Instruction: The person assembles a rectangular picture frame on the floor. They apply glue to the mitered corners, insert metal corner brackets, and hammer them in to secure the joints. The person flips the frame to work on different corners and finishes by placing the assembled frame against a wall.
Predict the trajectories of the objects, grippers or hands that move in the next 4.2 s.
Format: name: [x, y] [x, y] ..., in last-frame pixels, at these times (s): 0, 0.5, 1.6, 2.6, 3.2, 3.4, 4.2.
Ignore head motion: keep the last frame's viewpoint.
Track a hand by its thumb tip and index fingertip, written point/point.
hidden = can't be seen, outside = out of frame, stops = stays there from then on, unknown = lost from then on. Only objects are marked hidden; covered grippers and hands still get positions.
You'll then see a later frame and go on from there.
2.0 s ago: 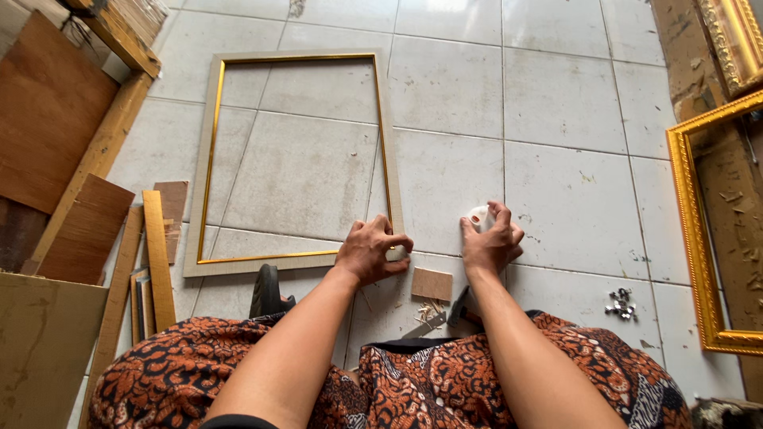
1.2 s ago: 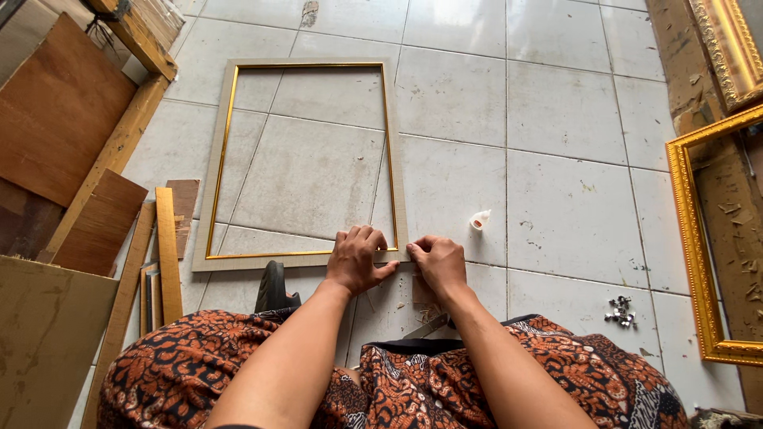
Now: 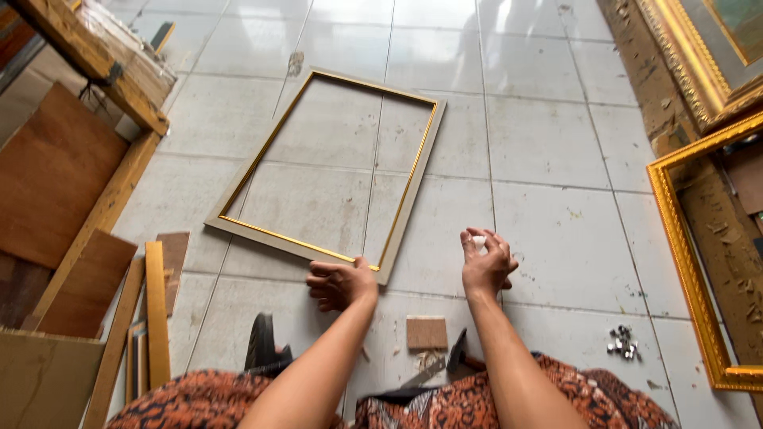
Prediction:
beige and gold picture frame with black back: [334, 169] [340, 177] [335, 183] [304, 209] [289, 220] [287, 217] [289, 212]
small white glue bottle: [479, 244] [499, 213] [499, 216] [441, 249] [427, 268] stops
left hand: [359, 264]/[314, 266] [262, 233]/[236, 211] [464, 138]/[437, 108] [353, 330]/[406, 285] [383, 324]/[374, 299] [384, 317]/[380, 301] [387, 313]/[379, 300]
right hand: [466, 235]/[470, 236] [485, 200]/[487, 199] [489, 204]/[489, 202] [426, 244]/[433, 238] [404, 288]/[415, 295] [396, 290]/[401, 304] [396, 288]/[400, 303]

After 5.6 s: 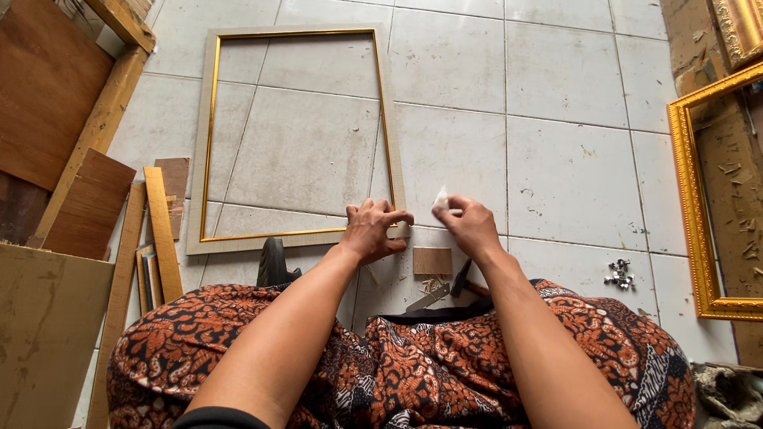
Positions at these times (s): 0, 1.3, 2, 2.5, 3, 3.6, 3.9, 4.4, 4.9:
small white glue bottle: [444, 204] [430, 233] [426, 234] [424, 234] [423, 233] [424, 233] [424, 233] [455, 202] [454, 203]
right hand: [432, 209]/[438, 202] [423, 255]/[425, 235] [425, 248]/[424, 233] [427, 245]/[428, 235] [425, 243]/[428, 234] [426, 243]/[429, 233] [426, 242]/[428, 233] [444, 210]/[454, 197] [409, 233]/[424, 228]

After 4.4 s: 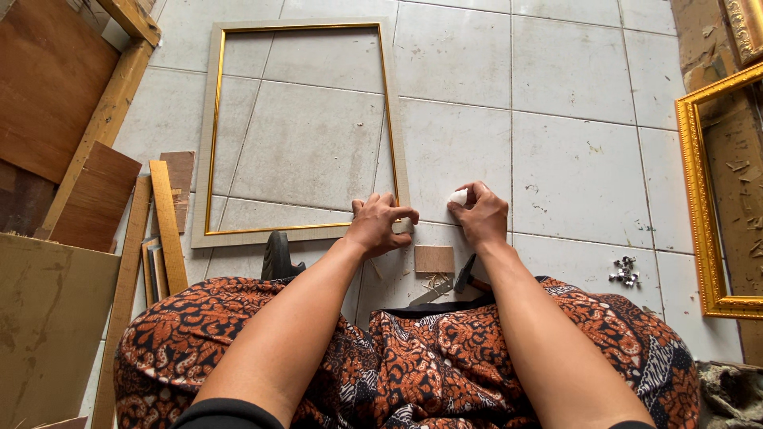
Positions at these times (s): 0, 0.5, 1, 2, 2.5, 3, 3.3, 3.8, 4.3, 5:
beige and gold picture frame with black back: [302, 124] [302, 124] [303, 124] [304, 121] [311, 110] [314, 108] [319, 105] [354, 14] outside [296, 100]
small white glue bottle: [459, 199] [458, 200] [458, 200] [463, 170] [475, 163] [486, 156] [493, 156] [522, 119] [509, 58] [438, 185]
left hand: [407, 236]/[413, 225] [406, 235]/[412, 224] [408, 235]/[412, 227] [415, 225]/[409, 221] [414, 198]/[402, 178] [409, 165]/[385, 156] [414, 165]/[398, 155] outside outside [345, 165]/[331, 173]
right hand: [448, 207]/[458, 194] [413, 229]/[428, 225] [410, 231]/[426, 224] [456, 170]/[483, 165] [467, 166]/[476, 168] [476, 158]/[482, 163] [482, 156]/[490, 161] [512, 121]/[517, 125] [496, 63]/[502, 64] [426, 194]/[439, 185]

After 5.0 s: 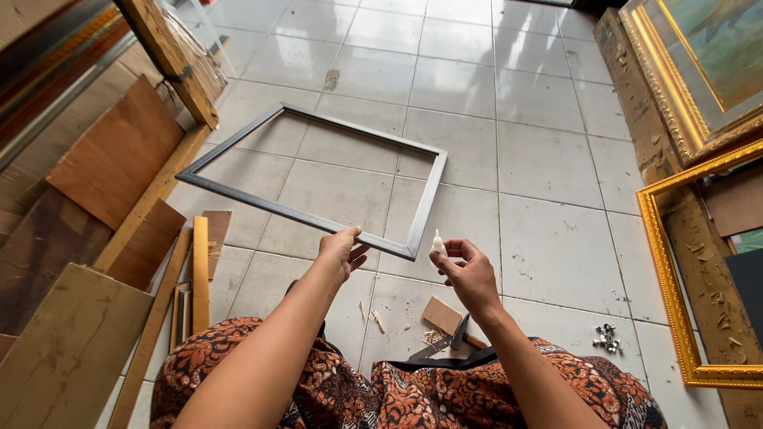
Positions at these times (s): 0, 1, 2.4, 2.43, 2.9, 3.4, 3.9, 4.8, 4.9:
beige and gold picture frame with black back: [328, 176] [338, 179] [337, 180] [337, 180] [336, 180] [336, 181] [334, 181] [340, 186] [340, 187]
small white glue bottle: [439, 247] [426, 269] [422, 274] [422, 274] [424, 274] [426, 276] [460, 258] stops
small brown sanding block: [442, 316] [442, 316] [442, 316] [442, 316] [442, 316] [442, 316] [442, 316] [423, 279] [425, 275]
left hand: [362, 229]/[348, 236] [361, 247]/[361, 263] [383, 268]/[386, 259] [383, 268]/[386, 259] [383, 267]/[386, 259] [384, 267]/[386, 260] [384, 267]/[387, 259] [380, 272]/[389, 267] [379, 272]/[389, 268]
right hand: [429, 254]/[440, 248] [426, 280]/[430, 275] [419, 281]/[427, 283] [419, 281]/[427, 283] [420, 284]/[430, 286] [425, 283]/[431, 286] [453, 268]/[466, 253] [413, 280]/[428, 283] [418, 277]/[431, 281]

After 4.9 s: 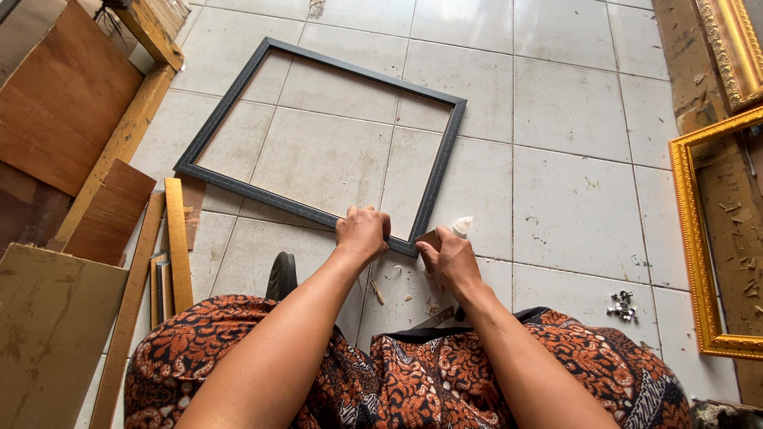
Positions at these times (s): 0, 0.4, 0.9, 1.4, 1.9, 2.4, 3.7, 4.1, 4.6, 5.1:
beige and gold picture frame with black back: [328, 144] [329, 144] [328, 143] [324, 150] [361, 129] [392, 98] [358, 128] [354, 124] stops
small white glue bottle: [461, 226] [461, 226] [461, 226] [461, 226] [483, 213] [486, 210] [447, 232] [420, 242] stops
small brown sanding block: [428, 243] [428, 263] [440, 267] [452, 272] stops
left hand: [376, 240]/[388, 236] [376, 239]/[388, 236] [384, 247]/[391, 235] [397, 260]/[383, 245] [376, 238]/[390, 214] [403, 230]/[401, 188] [379, 229]/[383, 211] [389, 229]/[386, 218] stops
right hand: [420, 246]/[435, 250] [426, 240]/[431, 255] [429, 285]/[420, 251] [456, 239]/[470, 256] [473, 211]/[476, 205] [475, 207]/[477, 201] [437, 240]/[448, 233] [416, 250]/[427, 253] [414, 248]/[424, 251] [414, 253]/[425, 257]

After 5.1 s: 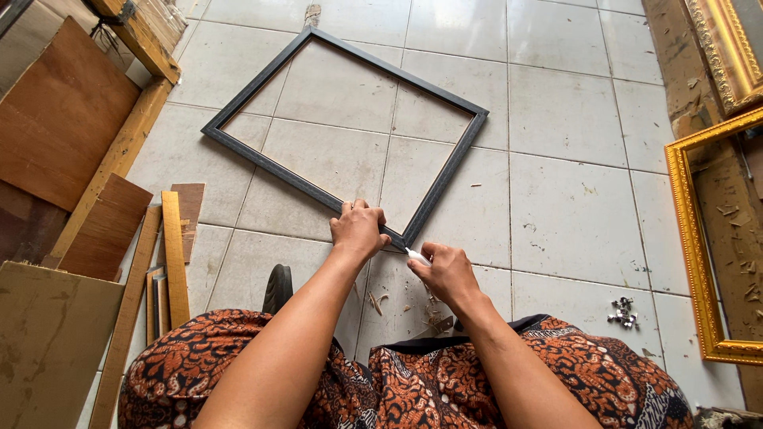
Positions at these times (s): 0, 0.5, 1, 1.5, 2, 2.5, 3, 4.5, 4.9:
beige and gold picture frame with black back: [349, 135] [348, 135] [348, 144] [347, 145] [348, 143] [348, 142] [344, 141] [357, 139] outside
small white glue bottle: [417, 256] [451, 234] [462, 238] [462, 238] [462, 238] [462, 238] [462, 238] [512, 218] [622, 142]
thin wood sliver: [430, 290] [430, 290] [430, 290] [425, 287] [409, 261] [406, 263] [411, 261] hidden hidden
left hand: [385, 238]/[383, 226] [386, 239]/[382, 227] [388, 250]/[383, 237] [388, 250]/[383, 238] [389, 250]/[384, 238] [389, 250]/[384, 238] [390, 248]/[386, 237] [451, 220]/[427, 209] outside
right hand: [412, 262]/[423, 266] [440, 245]/[447, 238] [433, 272]/[443, 262] [429, 292]/[431, 290] [412, 268]/[414, 261] [407, 262]/[423, 257] [407, 252]/[431, 243] [492, 211]/[492, 206] [599, 119]/[580, 119]

